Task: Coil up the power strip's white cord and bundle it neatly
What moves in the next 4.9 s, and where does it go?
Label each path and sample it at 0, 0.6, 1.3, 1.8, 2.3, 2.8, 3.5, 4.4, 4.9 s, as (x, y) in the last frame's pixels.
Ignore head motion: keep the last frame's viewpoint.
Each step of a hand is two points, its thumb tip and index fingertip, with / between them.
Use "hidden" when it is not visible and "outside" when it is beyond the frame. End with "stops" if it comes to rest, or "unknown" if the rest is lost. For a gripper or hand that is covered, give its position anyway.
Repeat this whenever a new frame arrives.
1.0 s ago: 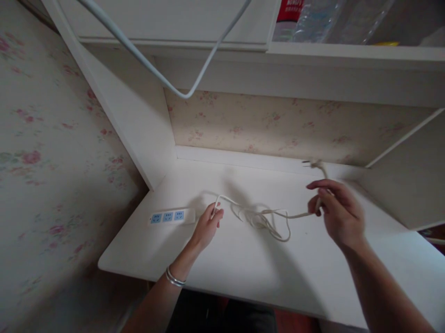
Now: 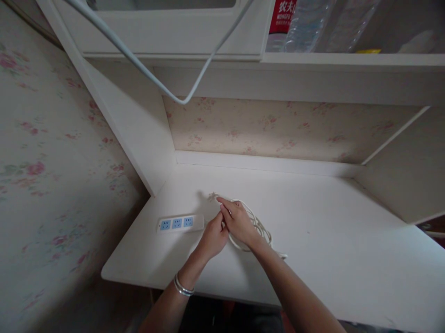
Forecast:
white power strip with cord: (179, 223) (180, 222) (178, 221) (177, 218) (170, 216) (174, 217) (183, 219) stops
left hand: (228, 224)/(233, 214) (230, 218)/(221, 200) (224, 214)/(229, 206) (223, 213)/(227, 218) (213, 210)/(214, 218) (219, 206)/(218, 216) (227, 211)/(227, 211) (227, 211)/(229, 220) (227, 212)/(231, 222)
right hand: (222, 207)/(215, 199) (233, 215)/(230, 209) (231, 215)/(228, 201) (250, 205)/(248, 208) (319, 204)/(322, 211) (320, 228)/(315, 231) (259, 209)/(261, 224) (239, 210)/(230, 207) (235, 216)/(225, 209)

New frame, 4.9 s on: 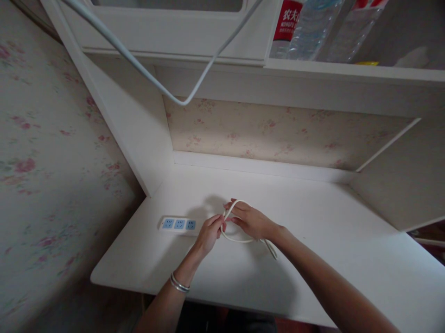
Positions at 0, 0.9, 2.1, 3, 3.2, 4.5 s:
white power strip with cord: (181, 224) (175, 218) (193, 224) (189, 218) (189, 218) (194, 216)
left hand: (225, 216)/(228, 226) (223, 223)/(217, 234) (230, 222)/(234, 216) (226, 216)/(228, 216) (223, 218)/(225, 218) (217, 232)/(221, 240)
right hand: (233, 220)/(223, 212) (305, 217)/(297, 216) (228, 215)/(226, 225) (229, 215)/(225, 215) (226, 213)/(223, 216) (269, 202)/(269, 202)

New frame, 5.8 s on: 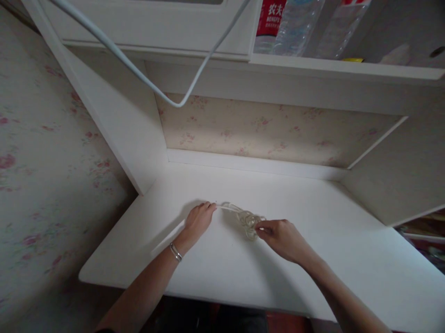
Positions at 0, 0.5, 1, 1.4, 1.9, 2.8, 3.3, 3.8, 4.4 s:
white power strip with cord: (172, 237) (172, 219) (171, 221) (168, 222) (171, 237) (168, 235) (173, 246) (197, 229) (190, 256)
right hand: (262, 224)/(258, 227) (224, 244)/(231, 240) (246, 197)/(248, 207) (224, 209)/(226, 218) (219, 202)/(209, 212) (226, 213)/(222, 210) (222, 208)/(216, 214) (219, 203)/(219, 198) (218, 200)/(219, 187)

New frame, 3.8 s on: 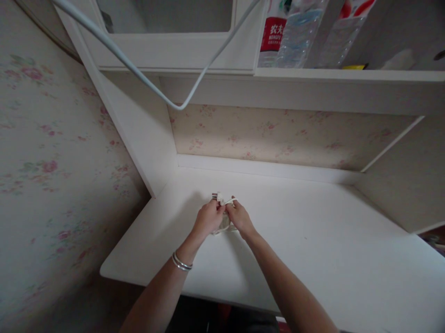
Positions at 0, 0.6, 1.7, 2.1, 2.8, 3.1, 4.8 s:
white power strip with cord: (207, 229) (200, 255) (211, 256) (212, 254) (218, 252) (219, 252) (221, 257)
left hand: (226, 207)/(225, 208) (225, 206)/(225, 210) (218, 204)/(216, 209) (221, 204)/(219, 210) (219, 202)/(217, 209) (215, 200)/(216, 208) (215, 198)/(217, 207)
right hand: (227, 205)/(228, 201) (227, 202)/(227, 189) (219, 201)/(221, 189) (221, 205)/(223, 192) (221, 207)/(221, 197) (220, 208)/(220, 201) (224, 202)/(219, 203)

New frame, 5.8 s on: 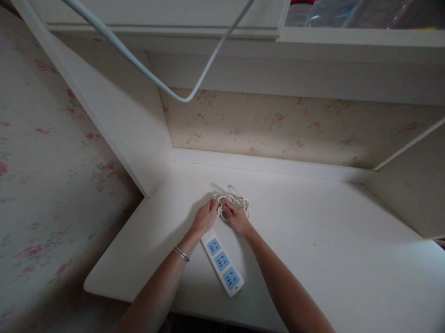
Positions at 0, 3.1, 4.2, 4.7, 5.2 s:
white power strip with cord: (222, 262) (225, 249) (230, 251) (228, 249) (233, 251)
left hand: (218, 203)/(219, 206) (209, 194)/(211, 197) (212, 195)/(215, 197) (211, 195)/(213, 197) (208, 193)/(211, 195)
right hand: (224, 207)/(221, 199) (217, 198)/(214, 198) (220, 194)/(219, 198) (217, 197)/(216, 201) (216, 194)/(213, 199)

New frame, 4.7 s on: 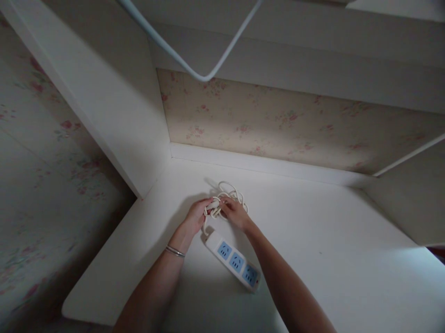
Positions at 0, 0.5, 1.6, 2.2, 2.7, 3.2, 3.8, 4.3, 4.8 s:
white power strip with cord: (235, 261) (240, 263) (248, 265) (262, 254) (235, 261) (204, 260) (204, 267) (202, 262) (188, 209)
left hand: (216, 200)/(218, 201) (213, 198)/(215, 199) (222, 200)/(224, 198) (229, 198)/(228, 199) (228, 199)/(227, 196) (225, 202)/(226, 205) (219, 249)/(212, 224) (204, 271)/(202, 242) (188, 219)/(184, 205)
right hand: (222, 202)/(219, 205) (220, 197)/(217, 202) (229, 206)/(223, 200) (234, 197)/(230, 190) (234, 197)/(230, 190) (234, 195)/(231, 190) (235, 203)/(231, 201) (264, 244)/(267, 230) (236, 212)/(233, 201)

